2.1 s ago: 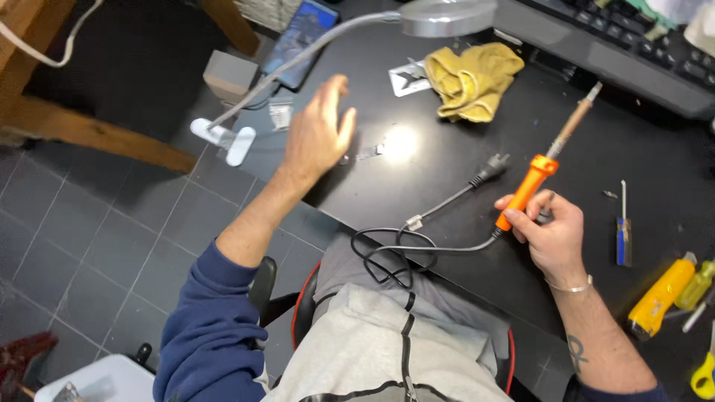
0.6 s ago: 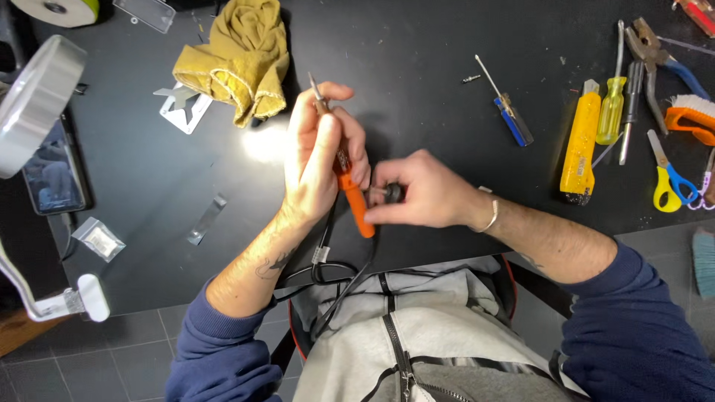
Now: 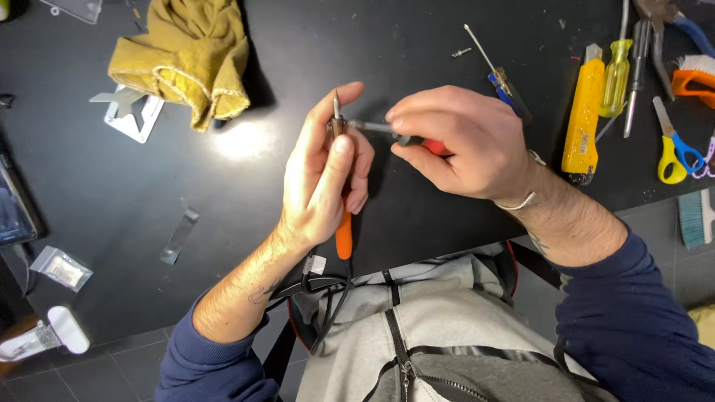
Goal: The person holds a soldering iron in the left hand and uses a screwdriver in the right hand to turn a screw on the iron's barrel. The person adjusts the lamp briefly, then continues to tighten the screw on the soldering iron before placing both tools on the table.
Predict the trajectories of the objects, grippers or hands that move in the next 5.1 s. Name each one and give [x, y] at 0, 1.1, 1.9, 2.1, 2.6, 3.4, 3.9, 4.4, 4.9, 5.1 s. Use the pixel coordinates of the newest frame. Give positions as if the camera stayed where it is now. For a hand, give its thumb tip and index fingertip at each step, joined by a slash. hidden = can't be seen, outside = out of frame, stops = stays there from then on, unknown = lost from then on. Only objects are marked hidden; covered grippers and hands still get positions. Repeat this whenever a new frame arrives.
stubby red and black screwdriver: [409, 137] [408, 137] [411, 127] [411, 127] [411, 135] [413, 130] [418, 120] [429, 87] [414, 112] [411, 115]
left hand: [344, 138]/[357, 90] [348, 139]/[362, 95] [354, 137]/[370, 100] [355, 138]/[371, 99] [348, 140]/[363, 95] [357, 137]/[370, 98] [371, 146]/[352, 75] [346, 134]/[372, 136] [344, 132]/[361, 145] [342, 130]/[362, 154]
right hand: [388, 141]/[398, 124] [394, 150]/[386, 124] [408, 131]/[382, 118] [410, 125]/[383, 119] [394, 139]/[377, 123] [402, 132]/[378, 117] [409, 130]/[383, 110] [410, 94]/[407, 86] [388, 120]/[395, 95] [385, 127]/[399, 85]

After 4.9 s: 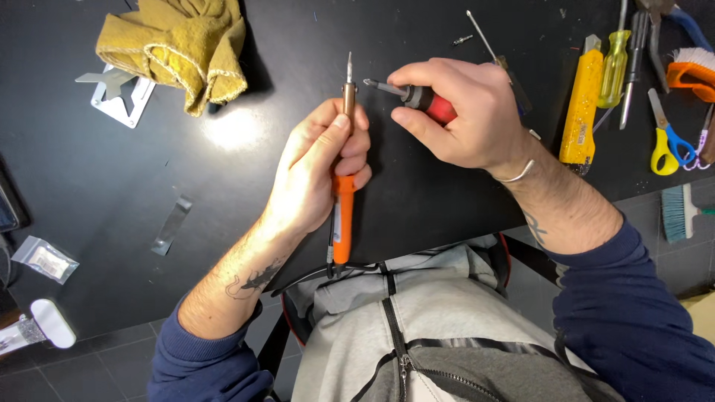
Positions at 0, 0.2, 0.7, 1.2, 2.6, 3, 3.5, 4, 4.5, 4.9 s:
orange soldering iron with black cord: [345, 176] [341, 180] [334, 178] [330, 184] [332, 188] [333, 190] [336, 190] [335, 190] [335, 187] [335, 193]
stubby red and black screwdriver: [418, 98] [414, 102] [405, 114] [403, 120] [408, 113] [412, 125] [411, 138] [407, 126] [410, 118] [411, 132]
left hand: [347, 116]/[364, 131] [344, 114]/[365, 140] [339, 116]/[365, 117] [336, 119]/[361, 85] [341, 126]/[361, 111] [347, 134]/[360, 106] [351, 134]/[361, 109] [348, 131]/[358, 109] [344, 125]/[362, 119] [349, 135]/[352, 159]
right hand: [390, 106]/[398, 81] [387, 114]/[403, 70] [387, 109]/[388, 104] [385, 121]/[388, 107] [384, 116]/[375, 115] [390, 144]/[384, 115] [388, 147]/[370, 117] [388, 137]/[370, 115] [390, 130]/[375, 105] [397, 145]/[376, 121]

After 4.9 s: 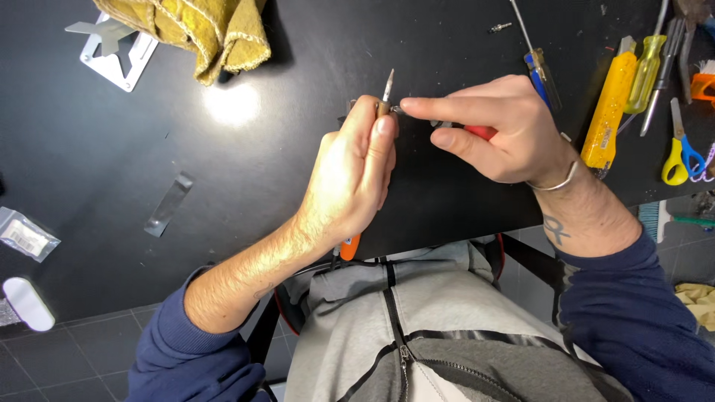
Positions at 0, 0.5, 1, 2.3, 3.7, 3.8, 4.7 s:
orange soldering iron with black cord: [364, 183] [359, 181] [364, 171] [353, 166] [353, 175] stops
stubby red and black screwdriver: [449, 123] [443, 118] [445, 106] [442, 110] [442, 129] [445, 120] [444, 120]
left hand: [388, 121]/[384, 147] [382, 113]/[379, 138] [391, 113]/[383, 124] [366, 103]/[388, 116] [383, 109]/[404, 125] [382, 111]/[401, 129] [385, 109]/[400, 131]
right hand: [432, 136]/[410, 108] [423, 128]/[402, 100] [426, 117]/[413, 86] [424, 106]/[427, 90] [424, 136]/[416, 104] [424, 134]/[413, 107] [425, 134]/[412, 99]

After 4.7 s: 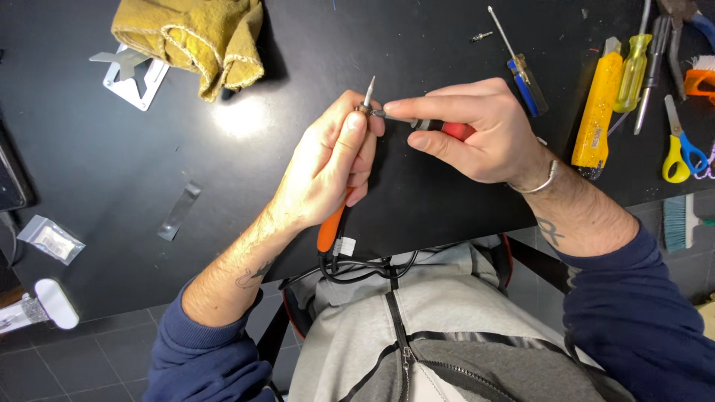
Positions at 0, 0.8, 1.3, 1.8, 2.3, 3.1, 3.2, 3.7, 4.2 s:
orange soldering iron with black cord: [343, 179] [354, 61] [409, 14] [391, 53] [387, 48] stops
stubby red and black screwdriver: [429, 125] [465, 143] [486, 131] [491, 136] [504, 141] stops
left hand: [360, 115]/[379, 135] outside outside [372, 50]/outside [321, 280]/[303, 267] [316, 286]/[316, 274] [314, 305]/[318, 306] [161, 213]/[181, 233] [148, 216]/[115, 194]
right hand: [404, 138]/[391, 106] [469, 167]/[466, 126] [479, 161]/[470, 131] [481, 169]/[474, 141] [428, 285]/[445, 243] [394, 258]/[401, 252] [391, 282]/[387, 288] [314, 295]/[286, 281] [374, 272]/[371, 274]

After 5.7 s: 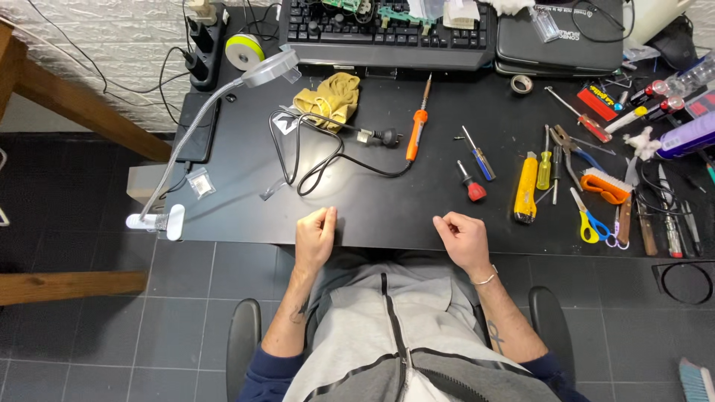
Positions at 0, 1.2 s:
left hand: [331, 208]/[329, 231] [273, 124]/[298, 72]
right hand: [436, 217]/[442, 235] [510, 144]/[480, 84]

